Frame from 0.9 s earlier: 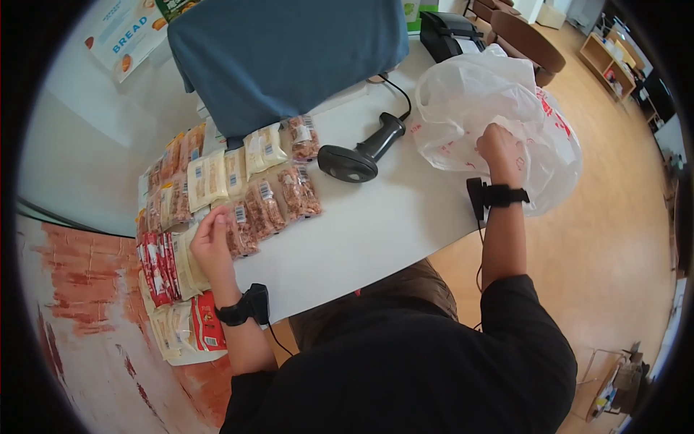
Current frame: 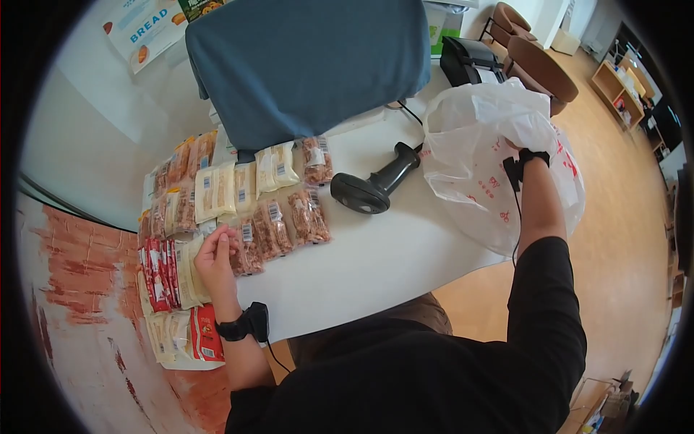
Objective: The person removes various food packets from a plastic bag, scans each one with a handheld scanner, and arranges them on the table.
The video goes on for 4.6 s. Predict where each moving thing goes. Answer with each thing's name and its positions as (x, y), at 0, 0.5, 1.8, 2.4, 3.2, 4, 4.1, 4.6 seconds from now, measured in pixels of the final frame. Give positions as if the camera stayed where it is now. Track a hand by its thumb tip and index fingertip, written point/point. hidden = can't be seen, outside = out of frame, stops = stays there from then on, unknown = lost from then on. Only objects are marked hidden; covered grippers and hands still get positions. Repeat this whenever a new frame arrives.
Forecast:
black handheld barcode scanner: (374, 184) (374, 184) (355, 185) (350, 183) (349, 184) (374, 189) stops
red stick sachet: hidden (504, 170) (279, 191) (279, 194) (279, 199) (195, 234) (165, 251) (169, 269)
left hand: (223, 234)/(225, 224) (242, 241)/(245, 232) (265, 214)/(257, 199) (263, 216)/(259, 202) (266, 217)/(263, 204) (189, 266)/(182, 254) (165, 283)/(157, 273) (178, 295)/(175, 286)
right hand: (515, 137)/(515, 136) (524, 178)/(515, 165) (362, 186)/(352, 172) (359, 184)/(350, 171) (359, 185)/(350, 172) (405, 190)/(369, 171) stops

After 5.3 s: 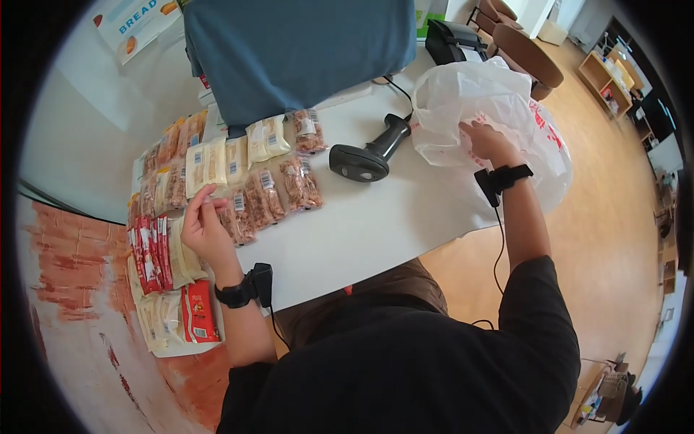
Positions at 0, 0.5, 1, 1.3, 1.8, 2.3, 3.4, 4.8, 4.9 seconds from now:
black handheld barcode scanner: (370, 154) (370, 154) (370, 154) (370, 154) (370, 154) (370, 154) (347, 146) (338, 157) (337, 158)
red stick sachet: hidden (431, 100) (460, 113) (376, 147) (265, 150) (266, 169) (239, 163) (277, 179) (277, 179)
white plastic bag with red print: (490, 132) (482, 119) (420, 125) stops
left hand: (207, 199)/(210, 185) (214, 197)/(218, 184) (231, 195)/(235, 184) (300, 203)/(291, 171) (266, 182)/(269, 175) (258, 175)/(270, 180) (223, 176)/(225, 167) (287, 195)/(277, 170) (288, 195)/(278, 171)
right hand: (479, 142)/(465, 125) (450, 99)/(444, 90) (479, 119)/(472, 113) (421, 146)/(405, 137) (248, 328)/(224, 309) (338, 241)/(288, 224) (356, 144)/(345, 131) unknown

